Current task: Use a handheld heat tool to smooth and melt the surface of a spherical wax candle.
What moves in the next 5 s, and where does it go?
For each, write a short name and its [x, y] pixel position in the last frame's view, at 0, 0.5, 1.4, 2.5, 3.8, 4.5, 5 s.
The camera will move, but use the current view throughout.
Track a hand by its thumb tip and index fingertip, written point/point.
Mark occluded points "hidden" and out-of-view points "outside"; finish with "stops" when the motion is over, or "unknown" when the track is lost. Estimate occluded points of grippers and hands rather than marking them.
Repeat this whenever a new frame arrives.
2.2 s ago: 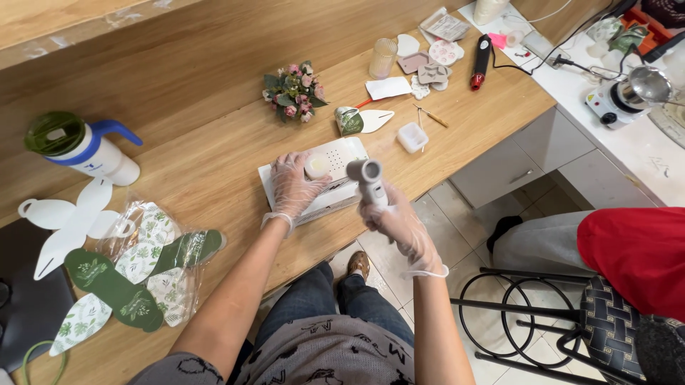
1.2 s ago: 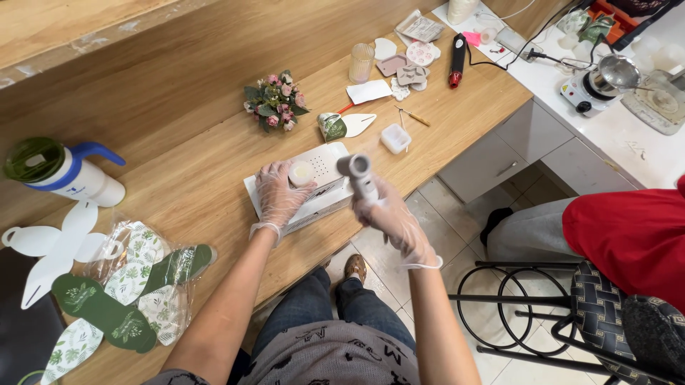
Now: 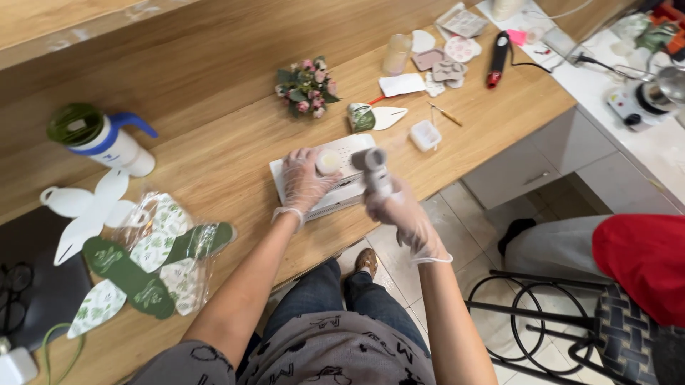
grey and white handheld blower tool: [376, 173] [371, 174] [375, 191] [440, 243] [430, 168] [435, 173] [426, 185]
round white wax candle in mold: [327, 163] [327, 163] [326, 171] [358, 189] [362, 196] stops
left hand: [342, 176]/[322, 150] [342, 180]/[324, 145] [344, 185]/[327, 152] [382, 205]/[365, 166] [380, 220]/[376, 179] stops
right hand: [365, 201]/[364, 188] [362, 201]/[361, 187] [364, 213]/[360, 192] [425, 281]/[418, 232] [454, 201]/[420, 189] [455, 206]/[424, 198] [446, 213]/[411, 199]

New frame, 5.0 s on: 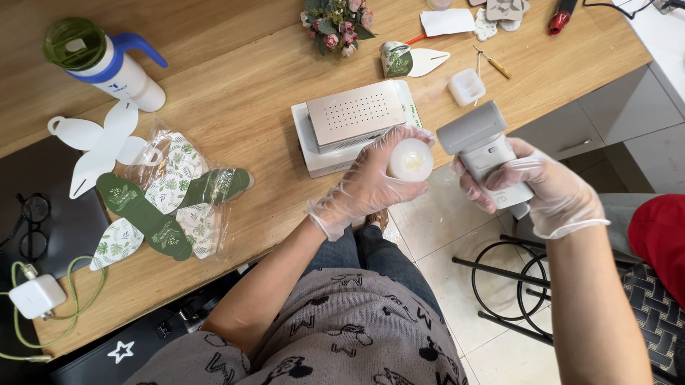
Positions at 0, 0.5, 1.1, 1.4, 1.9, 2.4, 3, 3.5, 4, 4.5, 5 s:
grey and white handheld blower tool: [484, 153] [475, 163] [474, 163] [474, 164] [475, 168] [472, 169] [472, 169] [434, 148] [388, 148] [383, 148] [394, 140]
round white wax candle in mold: [411, 160] [413, 161] [415, 163] [416, 164] [414, 162] [411, 162] [404, 160] [372, 111] [360, 113] stops
left hand: [424, 188]/[429, 140] [425, 187]/[430, 141] [432, 189]/[431, 139] [435, 190]/[432, 139] [435, 187]/[433, 131] [431, 189]/[432, 138] [424, 184]/[420, 133] [389, 135]/[381, 90] [367, 134]/[367, 95] [371, 123]/[362, 88] [374, 129]/[363, 93]
right hand: [503, 189]/[461, 167] [497, 190]/[455, 168] [492, 190]/[450, 155] [493, 191]/[452, 163] [494, 195]/[452, 160] [489, 194]/[447, 166] [486, 196]/[443, 158] [428, 172]/[413, 152] [370, 172]/[373, 149] [369, 167]/[371, 154] [374, 166]/[378, 146]

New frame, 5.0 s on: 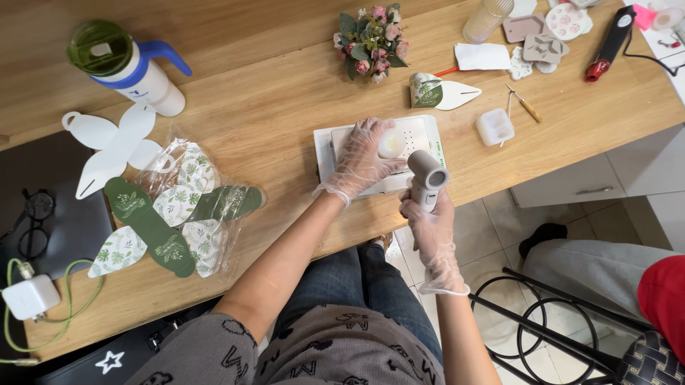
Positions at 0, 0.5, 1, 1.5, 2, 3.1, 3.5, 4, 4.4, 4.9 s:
grey and white handheld blower tool: [427, 183] [414, 186] [420, 190] [415, 192] [419, 190] [436, 182] stops
left hand: [403, 164]/[395, 126] [403, 156]/[393, 127] [404, 159]/[394, 126] [400, 157]/[391, 128] [400, 159]/[392, 123] [402, 160]/[395, 123] [395, 159]/[394, 117] [392, 133]/[399, 126] [385, 127]/[397, 127] [387, 126]/[396, 128]
right hand: [403, 206]/[409, 187] [397, 210]/[398, 195] [400, 211]/[401, 200] [399, 216]/[401, 201] [400, 214]/[402, 202] [413, 209]/[416, 191] [416, 212]/[415, 194] [422, 216]/[421, 194] [423, 212]/[421, 189] [421, 210]/[422, 188]

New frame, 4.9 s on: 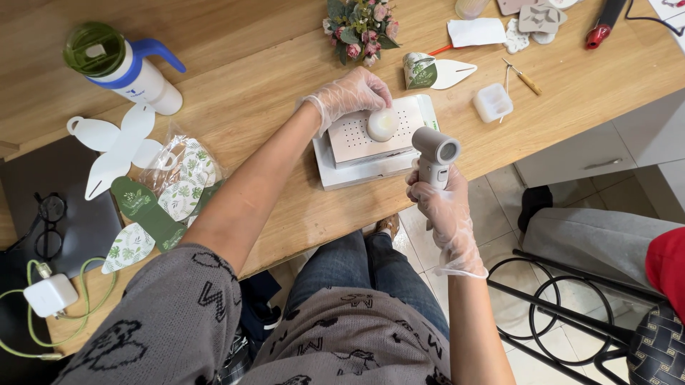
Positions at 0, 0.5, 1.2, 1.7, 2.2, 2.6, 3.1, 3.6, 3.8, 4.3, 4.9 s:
grey and white handheld blower tool: [435, 159] [430, 161] [405, 167] [417, 157] [415, 163] [428, 154] [426, 157] [423, 158] [429, 154] [430, 154] [423, 159]
left hand: [379, 107]/[389, 108] [366, 122]/[381, 82] [391, 144]/[378, 103] stops
right hand: [417, 188]/[416, 166] [409, 194]/[411, 169] [392, 197]/[391, 177] [400, 183]/[398, 168] [403, 194]/[397, 179] [408, 184]/[407, 167] [408, 182]/[405, 170] [402, 184]/[399, 172] [408, 184]/[409, 164] [409, 180]/[413, 161] [403, 185]/[405, 169]

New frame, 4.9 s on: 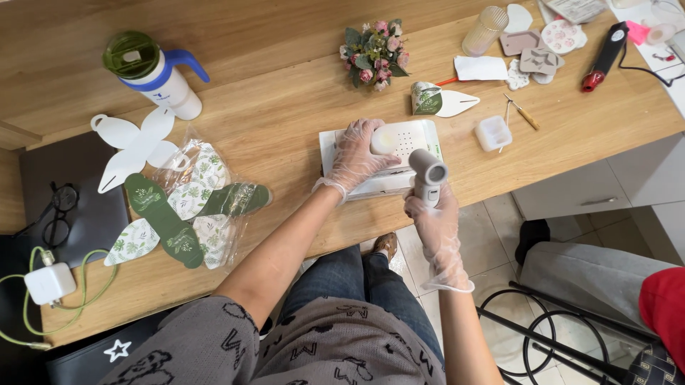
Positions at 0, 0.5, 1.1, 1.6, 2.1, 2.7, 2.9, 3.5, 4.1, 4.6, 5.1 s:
grey and white handheld blower tool: [428, 179] [431, 178] [412, 181] [418, 183] [418, 181] [421, 181] [424, 182] [448, 193] [430, 200] [336, 211] [316, 180]
round white wax candle in mold: [384, 140] [384, 140] [384, 140] [384, 140] [384, 140] [384, 140] [384, 140] [384, 140] [384, 140] [385, 154] [375, 159]
perforated metal plate: [381, 145] [381, 145] [381, 145] [381, 145] [381, 145] [381, 145] [381, 145] [381, 145] [381, 145] [381, 157] [373, 162]
left hand: [399, 161]/[384, 125] [402, 161]/[385, 126] [399, 159]/[385, 128] [396, 161]/[385, 128] [397, 161]/[385, 128] [399, 161]/[385, 127] [398, 163]/[386, 127] [448, 215]/[430, 182] [479, 190]/[454, 193] [340, 189]/[343, 197] [319, 155]/[323, 169]
right hand: [408, 202]/[411, 187] [411, 199]/[413, 185] [399, 206]/[400, 191] [400, 207]/[403, 192] [402, 205]/[405, 188] [405, 205]/[407, 190] [406, 205]/[408, 191] [425, 212]/[434, 197] [415, 229]/[443, 167] [404, 201]/[413, 164] [402, 185]/[412, 130]

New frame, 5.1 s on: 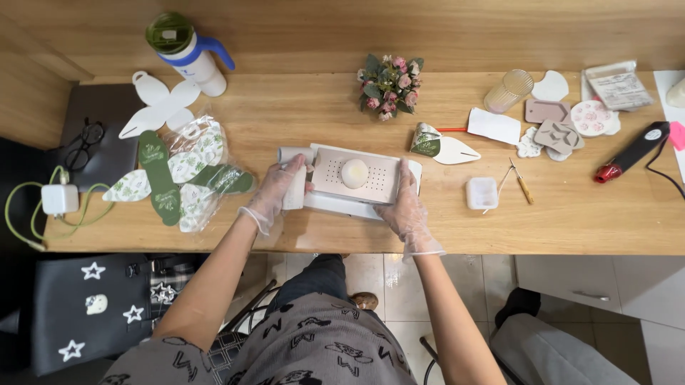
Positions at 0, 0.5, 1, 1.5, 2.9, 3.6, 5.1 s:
grey and white handheld blower tool: [294, 174] [309, 157] [338, 143] [360, 153] [375, 145] [389, 138] [398, 148]
round white wax candle in mold: [354, 173] [362, 169] [387, 161] [389, 162] [399, 159] stops
perforated metal plate: [355, 175] [362, 171] [382, 164] stops
flat white box with green print: [361, 185] [367, 180] [384, 172] stops
left hand: [303, 152]/[307, 166] [319, 140]/[319, 153] [353, 134]/[348, 143] [380, 140]/[371, 137] [397, 140]/[390, 130] [397, 147]/[397, 127] [398, 165]/[410, 138]
right hand: [377, 207]/[405, 157] [386, 207]/[399, 154] [395, 199]/[426, 152] [375, 178]/[397, 159] [386, 175]/[409, 157] stops

